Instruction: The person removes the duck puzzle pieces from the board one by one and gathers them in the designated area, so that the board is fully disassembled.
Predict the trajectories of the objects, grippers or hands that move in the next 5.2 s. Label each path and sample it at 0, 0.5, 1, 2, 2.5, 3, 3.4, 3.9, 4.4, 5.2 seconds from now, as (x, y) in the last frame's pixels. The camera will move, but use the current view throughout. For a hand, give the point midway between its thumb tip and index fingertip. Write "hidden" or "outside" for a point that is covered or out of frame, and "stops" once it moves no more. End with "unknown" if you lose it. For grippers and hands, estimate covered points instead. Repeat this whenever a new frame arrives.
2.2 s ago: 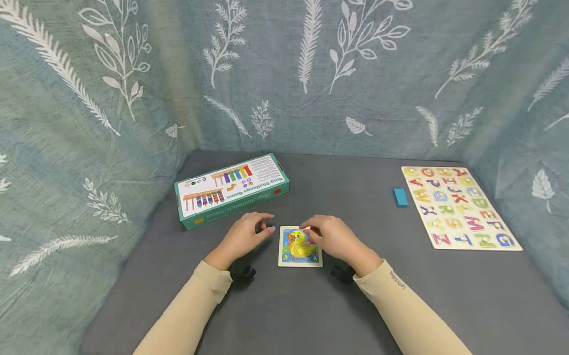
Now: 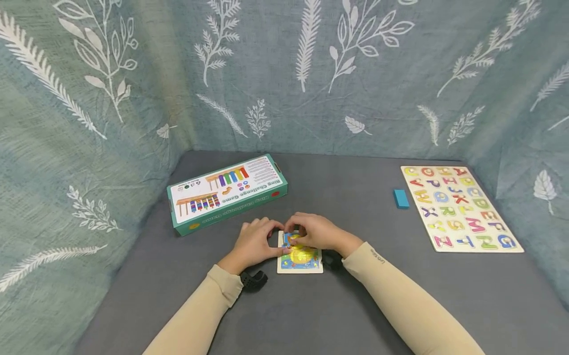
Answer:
blue puzzle piece with orange beak: (291, 237) (293, 237) (295, 237) (290, 238) (292, 237) (325, 213) (332, 211) stops
yellow duck head puzzle piece: (299, 240) (299, 240) (299, 240) (299, 240) (299, 240) (299, 240) (299, 240) (299, 240) (296, 240) (332, 208)
right hand: (277, 236) (281, 239) (284, 237) (279, 240) (280, 239) (313, 214) (320, 208) (319, 205) (280, 240) (308, 215)

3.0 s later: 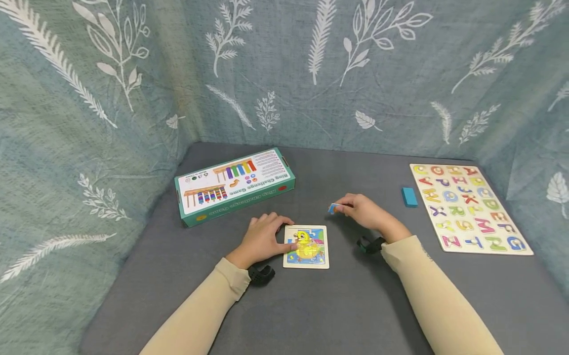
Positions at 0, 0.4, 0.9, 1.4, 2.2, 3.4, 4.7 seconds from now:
yellow duck head puzzle piece: (305, 235) (305, 235) (305, 235) (303, 235) (340, 204) (359, 205) (359, 205)
right hand: (321, 210) (327, 204) (326, 201) (286, 235) (315, 211) (298, 236) (299, 233)

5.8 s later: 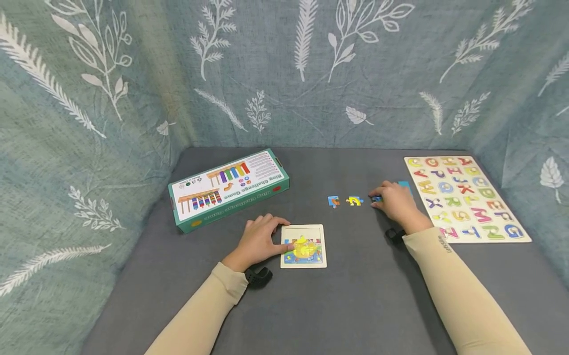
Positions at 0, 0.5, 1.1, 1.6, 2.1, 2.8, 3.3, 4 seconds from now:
blue, yellow and orange edge puzzle piece: (293, 245) (293, 245) (289, 245) (291, 245) (304, 223) (332, 222) stops
right hand: (356, 199) (357, 196) (275, 239) (277, 244) (294, 223) (320, 222) (288, 240) (288, 243)

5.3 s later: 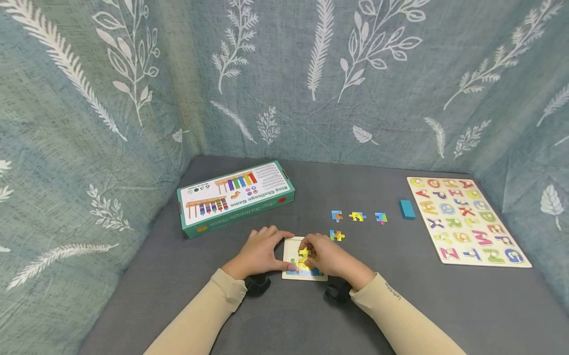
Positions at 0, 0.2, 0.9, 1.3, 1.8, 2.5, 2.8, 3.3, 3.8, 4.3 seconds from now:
yellow cross-shaped puzzle piece: (304, 255) (305, 255) (355, 231) (358, 236) stops
pink and yellow duck tail puzzle piece: (316, 256) (316, 256) (316, 256) (316, 256) (316, 256) (315, 256) (316, 256) (361, 229) (372, 236) (376, 237)
right hand: (292, 254) (291, 255) (342, 225) (345, 230) (331, 234) (306, 258) (306, 254) (346, 225) (359, 236) (364, 237)

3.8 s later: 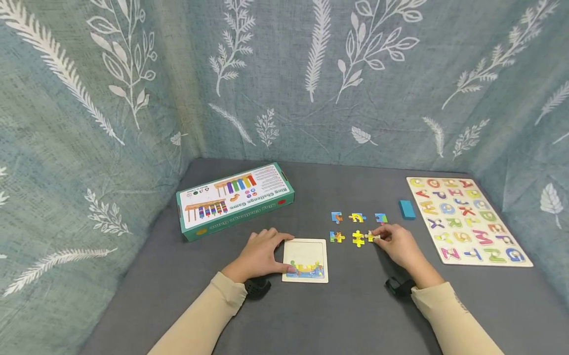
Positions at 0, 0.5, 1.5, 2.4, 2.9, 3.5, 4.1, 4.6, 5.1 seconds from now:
blue and green corner puzzle piece: (293, 271) (293, 271) (291, 270) (292, 268) (295, 267) (338, 258) stops
right hand: (359, 237) (364, 238) (283, 261) (281, 265) (285, 260) (328, 253) (324, 257) (291, 263) (285, 274)

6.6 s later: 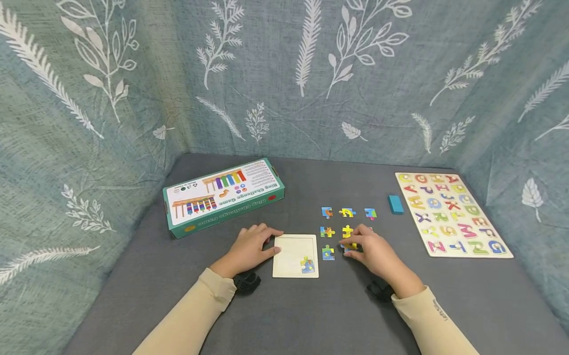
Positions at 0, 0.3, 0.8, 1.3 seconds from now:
right hand: (329, 247) (330, 249) (296, 257) (292, 271)

